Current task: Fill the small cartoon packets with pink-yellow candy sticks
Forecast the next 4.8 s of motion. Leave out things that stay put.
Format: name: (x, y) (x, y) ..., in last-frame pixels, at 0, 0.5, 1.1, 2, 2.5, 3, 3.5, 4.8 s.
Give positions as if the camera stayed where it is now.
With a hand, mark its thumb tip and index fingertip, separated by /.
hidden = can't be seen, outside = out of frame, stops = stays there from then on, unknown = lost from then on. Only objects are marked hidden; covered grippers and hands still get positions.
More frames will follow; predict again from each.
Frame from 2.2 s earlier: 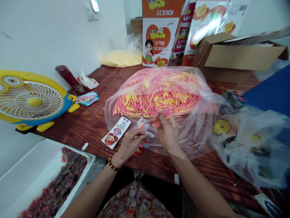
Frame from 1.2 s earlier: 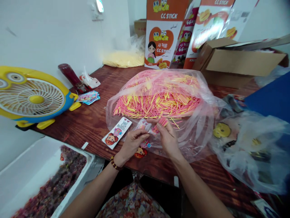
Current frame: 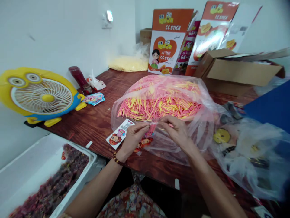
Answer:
cartoon candy packet: (148, 135) (148, 136) (147, 137) (147, 141) (146, 141) (145, 142) (147, 144) (142, 139)
bunch of pink-yellow candy sticks: (151, 130) (151, 128) (149, 130) (150, 134) (148, 134) (148, 135) (151, 136) (143, 132)
left hand: (148, 128)/(150, 126) (154, 135)/(151, 134) (153, 137)/(151, 135) (152, 138)/(148, 142) (150, 138)/(146, 143) (149, 139)/(143, 144) (152, 140)/(146, 144) (137, 139)/(136, 134)
right hand: (159, 126)/(159, 130) (159, 124)/(159, 125) (151, 130)/(154, 133) (156, 123)/(159, 129) (154, 129)/(154, 130) (154, 130)/(152, 132) (157, 124)/(158, 127) (147, 132)/(152, 137)

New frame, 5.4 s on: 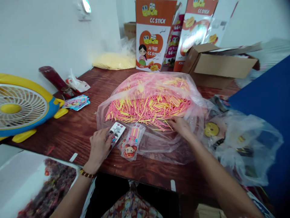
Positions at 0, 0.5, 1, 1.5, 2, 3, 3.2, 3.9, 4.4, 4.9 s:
cartoon candy packet: hidden hidden hidden (113, 138) (112, 139) (111, 139) (111, 137) (131, 153) (115, 140) (111, 140)
bunch of pink-yellow candy sticks: hidden hidden hidden hidden hidden (166, 119) (163, 120) (144, 126) (144, 125) (148, 122)
left hand: (111, 134)/(111, 129) (113, 133)/(111, 129) (113, 132)/(111, 130) (112, 130)/(112, 128) (110, 129)/(111, 127) (110, 126)/(112, 124) (108, 125)/(109, 121) (135, 135)/(133, 140) (120, 126)/(122, 127) (119, 125)/(117, 127)
right hand: (169, 120)/(169, 123) (156, 115)/(156, 112) (159, 112)/(157, 112) (162, 106)/(164, 108) (161, 120)/(161, 119) (163, 119)/(162, 118) (161, 121)/(160, 121) (142, 127)/(144, 132) (142, 126)/(143, 129) (144, 124)/(143, 125)

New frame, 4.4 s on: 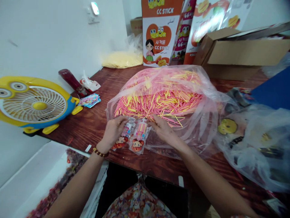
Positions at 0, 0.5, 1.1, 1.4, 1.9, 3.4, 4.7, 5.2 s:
cartoon candy packet: (124, 134) (120, 133) (139, 149) (140, 162) (138, 153) (133, 133) (132, 136) (139, 144)
bunch of pink-yellow candy sticks: (152, 121) (155, 117) (154, 123) (159, 125) (162, 120) (142, 126) (137, 125) (141, 137)
left hand: (129, 121)/(130, 122) (127, 120)/(126, 122) (148, 134)/(144, 140) (147, 147)/(144, 154) (142, 141)/(143, 143) (141, 123)/(143, 122) (142, 131)/(144, 127) (143, 145)/(142, 140)
right hand: (149, 122)/(151, 125) (151, 119)/(151, 120) (152, 125)/(156, 128) (158, 125)/(158, 128) (158, 118)/(156, 118) (153, 124)/(152, 125) (140, 128)/(142, 127) (144, 139)/(146, 141)

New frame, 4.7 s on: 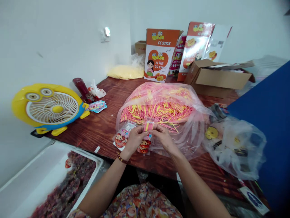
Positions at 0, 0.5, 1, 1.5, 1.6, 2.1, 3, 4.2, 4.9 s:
cartoon candy packet: (146, 135) (148, 143) (147, 135) stops
cartoon candy packet: (123, 136) (123, 136) (123, 136) (129, 132) (128, 133) (126, 136) (127, 135) (128, 136) (129, 135)
bunch of pink-yellow candy sticks: (148, 127) (148, 138) (146, 133) stops
bunch of pink-yellow candy sticks: hidden hidden hidden hidden hidden hidden (170, 111) (172, 116) (170, 117)
left hand: (150, 132)/(150, 130) (148, 145)/(147, 141) (142, 139)/(142, 133) (129, 130)/(128, 128) (128, 131)/(126, 128) (128, 129)/(124, 124) (128, 126)/(126, 127) (129, 128)/(128, 129) (133, 127)/(130, 128)
right hand: (149, 130)/(150, 130) (149, 140)/(150, 142) (152, 133)/(153, 134) (164, 125)/(162, 120) (162, 127)/(159, 119) (164, 125)/(163, 122) (169, 112)/(169, 115) (171, 116)/(172, 118) (167, 119)/(167, 119)

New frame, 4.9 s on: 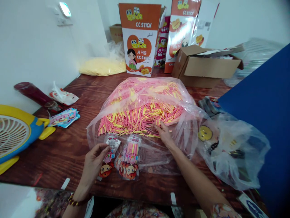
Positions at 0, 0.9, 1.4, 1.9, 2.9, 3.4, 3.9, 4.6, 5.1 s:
cartoon candy packet: (108, 157) (112, 162) (129, 160) (124, 161) (127, 159) (128, 157) (128, 150) (126, 153) (129, 156)
bunch of pink-yellow candy sticks: (158, 123) (156, 126) (148, 128) (138, 135) (133, 146) (132, 143) (131, 138) (127, 140) (131, 144)
left hand: (110, 148)/(108, 147) (114, 149)/(112, 149) (135, 144)/(132, 147) (131, 146)/(132, 154) (133, 144)/(135, 145) (129, 141)/(133, 138) (127, 138)/(130, 135) (132, 143)/(133, 141) (136, 149)/(136, 145)
right hand: (155, 126)/(155, 125) (153, 128)/(153, 128) (144, 132)/(143, 134) (136, 138)/(139, 141) (135, 135)/(131, 122) (138, 138)/(140, 140) (137, 133)/(139, 136) (131, 141)/(134, 139) (133, 136)/(133, 134)

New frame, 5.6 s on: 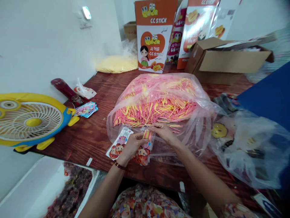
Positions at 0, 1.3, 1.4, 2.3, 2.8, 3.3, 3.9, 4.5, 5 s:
cartoon candy packet: (145, 147) (133, 148) (134, 148) (139, 150) (139, 149) (140, 151) (140, 149) (136, 150) (143, 147)
bunch of pink-yellow candy sticks: (147, 136) (134, 138) (134, 139) (141, 141) (141, 141) (142, 142) (142, 140) (140, 145) (144, 140)
single yellow candy stick: hidden hidden hidden (146, 120) (147, 118) (145, 123) (142, 135) hidden hidden
left hand: (151, 139)/(150, 139) (137, 143)/(136, 139) (138, 143)/(137, 140) (144, 147)/(144, 142) (143, 146)/(143, 143) (144, 146)/(144, 145) (144, 144)/(145, 141) (141, 149)/(142, 147) (140, 147)/(137, 136)
right hand: (148, 128)/(149, 130) (159, 124)/(157, 125) (154, 124)/(154, 124) (146, 118)/(148, 112) (148, 117)/(151, 112) (146, 121)/(147, 116) (145, 128)/(143, 130) (144, 139)/(144, 140) (148, 132)/(146, 129)

